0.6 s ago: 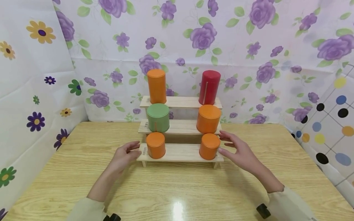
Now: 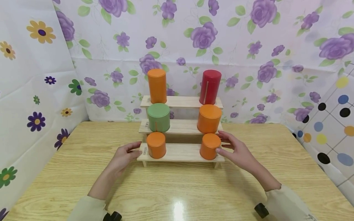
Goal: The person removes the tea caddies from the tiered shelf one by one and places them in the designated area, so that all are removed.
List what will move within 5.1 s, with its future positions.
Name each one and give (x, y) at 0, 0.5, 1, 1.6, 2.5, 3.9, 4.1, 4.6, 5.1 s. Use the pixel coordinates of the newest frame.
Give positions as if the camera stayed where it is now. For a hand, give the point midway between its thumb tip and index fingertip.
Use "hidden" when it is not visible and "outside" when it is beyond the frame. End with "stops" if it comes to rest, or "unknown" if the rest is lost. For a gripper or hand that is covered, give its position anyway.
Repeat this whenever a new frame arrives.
small orange tea caddy: (210, 147) (211, 146) (210, 147) (210, 147) (216, 146) (237, 123) (236, 119) (234, 113) (235, 112)
right hand: (214, 139) (210, 141) (209, 142) (209, 142) (215, 140) (235, 119) (236, 115) (233, 109) (235, 107)

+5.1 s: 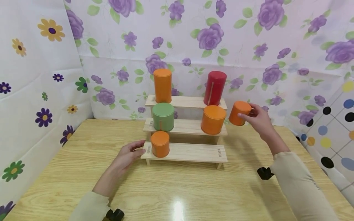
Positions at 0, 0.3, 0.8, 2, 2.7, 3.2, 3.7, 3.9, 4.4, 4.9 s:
small orange tea caddy: (240, 113) (240, 115) (240, 117) (235, 126) stops
right hand: (239, 108) (239, 110) (239, 112) (233, 121) (233, 123) (241, 117) (243, 109) (241, 108) (236, 104) (219, 109)

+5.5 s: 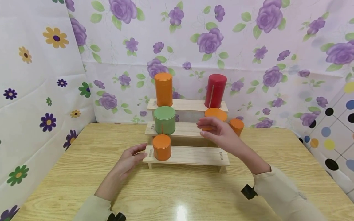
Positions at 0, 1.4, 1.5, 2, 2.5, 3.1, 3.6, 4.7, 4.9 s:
small orange tea caddy: (162, 148) (162, 148) (162, 148) (162, 148) (162, 148) (162, 148) (162, 148) (172, 147) (176, 148)
right hand: (198, 127) (172, 139) (171, 140) (165, 141) (162, 141) (160, 141) (160, 141) (169, 141) (173, 141)

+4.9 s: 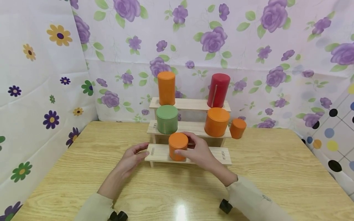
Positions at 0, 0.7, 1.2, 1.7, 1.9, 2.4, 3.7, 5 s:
small orange tea caddy: (178, 147) (200, 143) (214, 142) (234, 136) (238, 136) (254, 130) (259, 112) (260, 121)
right hand: (176, 140) (198, 136) (212, 135) (232, 130) (237, 129) (252, 124) (256, 107) (258, 115)

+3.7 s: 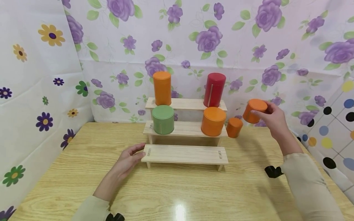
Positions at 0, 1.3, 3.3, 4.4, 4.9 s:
small orange tea caddy: (254, 111) (256, 120) (256, 130) stops
right hand: (252, 106) (254, 113) (255, 125) (260, 112) (251, 105)

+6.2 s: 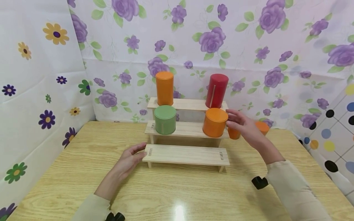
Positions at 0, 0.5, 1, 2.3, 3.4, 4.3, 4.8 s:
wide orange tea caddy: (215, 122) (215, 122) (215, 122) (215, 121) (236, 118) (245, 124) (245, 128)
right hand: (222, 116) (218, 115) (215, 116) (215, 115) (237, 112) (245, 119) (246, 122)

